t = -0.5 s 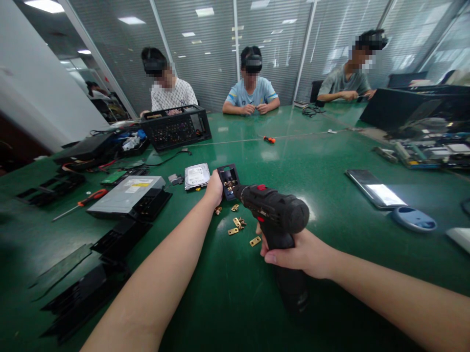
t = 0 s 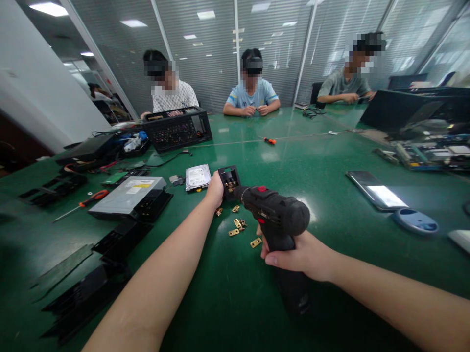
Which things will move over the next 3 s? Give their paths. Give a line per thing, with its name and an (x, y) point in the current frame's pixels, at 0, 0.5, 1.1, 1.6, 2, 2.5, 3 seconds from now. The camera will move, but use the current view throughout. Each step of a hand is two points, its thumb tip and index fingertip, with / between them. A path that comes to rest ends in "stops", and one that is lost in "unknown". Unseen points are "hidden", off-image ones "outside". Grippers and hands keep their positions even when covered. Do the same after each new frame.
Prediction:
black and red cordless drill: (280, 223) (278, 224) (280, 226) (275, 230) (278, 227) (275, 227) (269, 233)
right hand: (258, 268)/(260, 239) (254, 271)/(259, 244) (257, 265)/(267, 244) (266, 253)/(259, 243) (266, 254)/(263, 245) (280, 288)/(258, 246) (279, 300)/(265, 263)

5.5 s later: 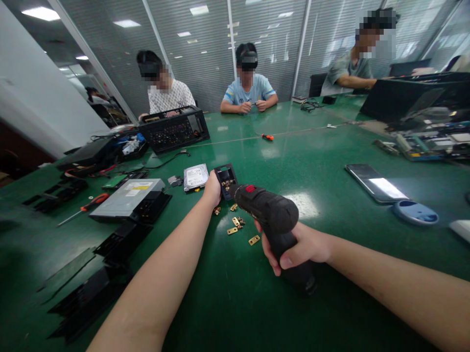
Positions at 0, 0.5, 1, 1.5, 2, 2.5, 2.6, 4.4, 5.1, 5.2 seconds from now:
right hand: (281, 278)/(263, 245) (284, 276)/(262, 239) (286, 277)/(267, 245) (286, 276)/(267, 247) (287, 275)/(261, 234) (286, 276)/(261, 234) (286, 276)/(261, 234) (282, 276)/(265, 249) (283, 274)/(261, 240) (284, 275)/(260, 240)

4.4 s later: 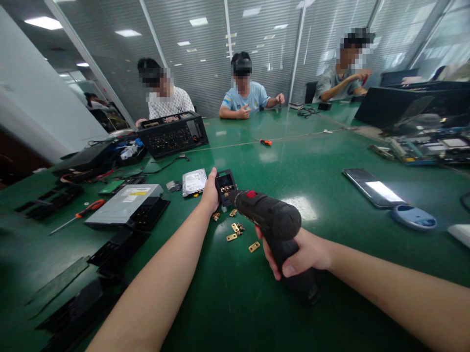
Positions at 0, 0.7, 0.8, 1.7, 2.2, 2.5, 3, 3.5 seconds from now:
right hand: (285, 285)/(266, 256) (285, 283)/(262, 247) (286, 283)/(261, 246) (284, 283)/(265, 251) (285, 286)/(264, 252) (286, 286)/(266, 251) (289, 283)/(260, 240) (289, 284)/(260, 240)

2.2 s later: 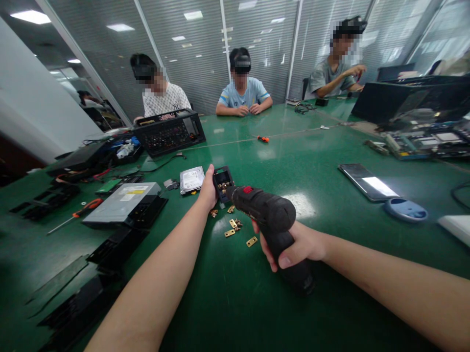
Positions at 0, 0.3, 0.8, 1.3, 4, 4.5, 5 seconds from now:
right hand: (281, 278)/(261, 246) (282, 278)/(263, 245) (285, 275)/(257, 235) stops

